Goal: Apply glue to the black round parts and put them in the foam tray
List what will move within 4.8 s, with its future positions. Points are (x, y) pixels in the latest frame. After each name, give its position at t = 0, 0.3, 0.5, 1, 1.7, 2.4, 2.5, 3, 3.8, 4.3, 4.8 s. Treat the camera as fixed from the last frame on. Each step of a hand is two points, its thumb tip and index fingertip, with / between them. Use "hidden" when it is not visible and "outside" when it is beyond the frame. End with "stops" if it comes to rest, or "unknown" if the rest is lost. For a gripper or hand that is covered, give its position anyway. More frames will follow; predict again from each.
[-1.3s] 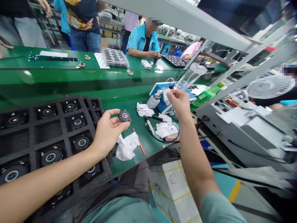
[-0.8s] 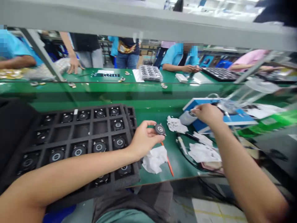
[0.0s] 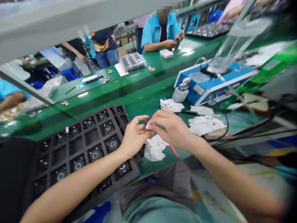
black round part: (149, 126) (154, 126) (160, 131) (158, 133) (159, 134) (155, 127) (154, 127) (154, 125) (157, 132) (159, 128) (160, 130)
small white wipe: (148, 125) (157, 120) (156, 126) (155, 129) (155, 128) (155, 130) (162, 126) (161, 124) (156, 125) (171, 125) (162, 123)
left hand: (159, 133)/(150, 119) (164, 137)/(153, 121) (163, 139)/(158, 124) (163, 142)/(161, 127) (163, 145)/(161, 129) (161, 138)/(156, 123) (161, 137)/(154, 121) (161, 136)/(153, 120) (164, 141)/(159, 126) (165, 139)/(158, 122) (165, 140)/(160, 125)
right hand: (150, 124)/(150, 126) (157, 119)/(157, 122) (155, 125)/(155, 128) (158, 128)/(157, 131) (157, 131)/(156, 134) (157, 131)/(157, 134) (163, 128)/(165, 130) (160, 125)/(161, 129) (157, 124)/(157, 127) (175, 125)/(176, 129) (164, 121)/(163, 125)

